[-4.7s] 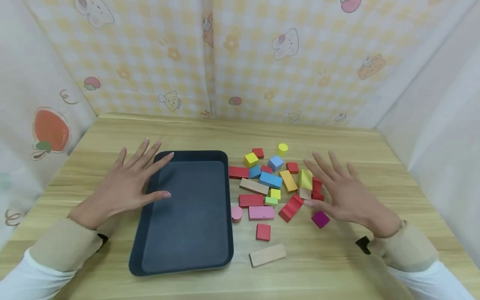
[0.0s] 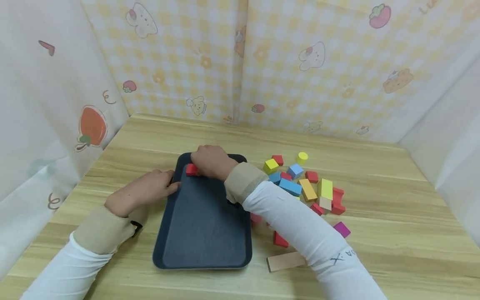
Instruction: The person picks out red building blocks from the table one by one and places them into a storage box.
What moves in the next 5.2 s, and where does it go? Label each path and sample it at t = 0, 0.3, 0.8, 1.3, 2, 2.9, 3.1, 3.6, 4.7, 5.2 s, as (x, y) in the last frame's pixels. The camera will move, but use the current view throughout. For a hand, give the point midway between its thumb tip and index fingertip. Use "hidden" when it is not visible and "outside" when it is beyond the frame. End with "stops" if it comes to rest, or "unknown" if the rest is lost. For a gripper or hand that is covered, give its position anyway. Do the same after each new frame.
right hand: (195, 170) (196, 170) (196, 170) (195, 171) (201, 171) (204, 171) (207, 159) (239, 143) (273, 157) (272, 160)

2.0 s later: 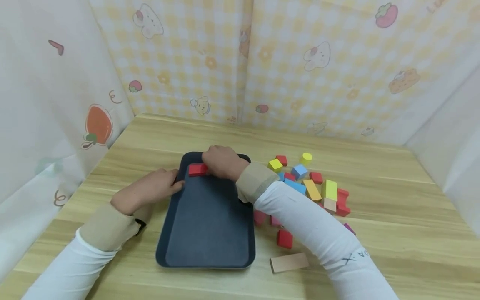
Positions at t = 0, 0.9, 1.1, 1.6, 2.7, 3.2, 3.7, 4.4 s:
small red square block: (281, 160) (281, 160) (281, 160) (281, 160) (281, 160) (279, 157) (280, 157) (278, 151)
right hand: (205, 170) (208, 170) (211, 158) (243, 143) (277, 157) (276, 160) (278, 161) (276, 157)

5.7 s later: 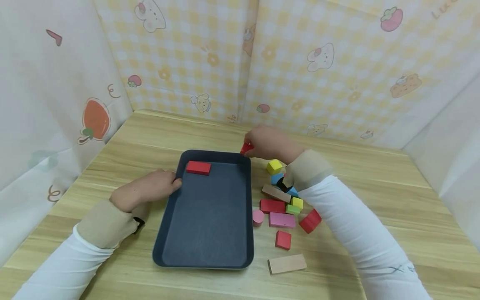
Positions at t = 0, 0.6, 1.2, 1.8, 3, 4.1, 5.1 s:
small red square block: (246, 149) (228, 159) (222, 169) stops
right hand: (243, 155) (225, 164) (220, 171) (218, 173) (234, 161) (262, 200) (261, 209)

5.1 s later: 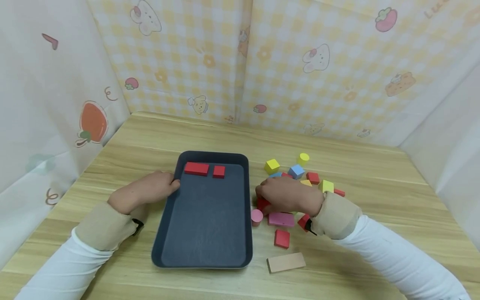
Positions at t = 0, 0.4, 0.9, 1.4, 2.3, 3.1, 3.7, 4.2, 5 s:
red rectangular block: (264, 203) (265, 199) (258, 181) (245, 177) (234, 181) (233, 185) (233, 186) (234, 178) (234, 178)
right hand: (259, 209) (260, 203) (256, 187) (244, 182) (231, 181) (229, 185) (229, 184) (230, 177) (265, 184)

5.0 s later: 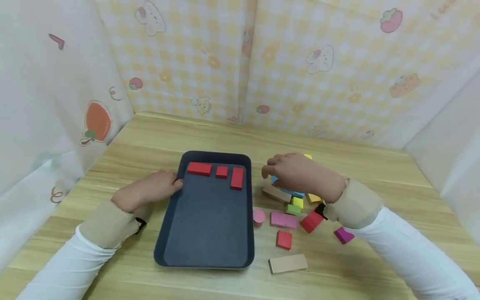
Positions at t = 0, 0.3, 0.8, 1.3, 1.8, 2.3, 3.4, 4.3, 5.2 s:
red arch block: (313, 220) (313, 220) (313, 220) (313, 220) (310, 223) (312, 225) (308, 214) (232, 180) (192, 176)
right hand: (268, 184) (281, 193) (299, 208) (310, 215) (311, 229) (310, 231) (307, 219) (232, 182) (193, 179)

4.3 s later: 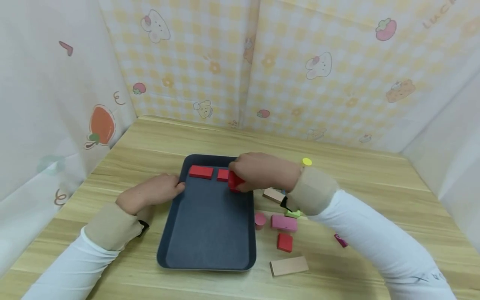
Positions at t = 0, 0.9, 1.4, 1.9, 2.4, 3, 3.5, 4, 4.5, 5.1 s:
red arch block: (235, 181) (195, 178) (192, 184) (188, 186) (189, 186) (197, 186) stops
right hand: (234, 184) (196, 181) (192, 188) (193, 189) (190, 192) (210, 167) (263, 171) (300, 189) (324, 199) (349, 201)

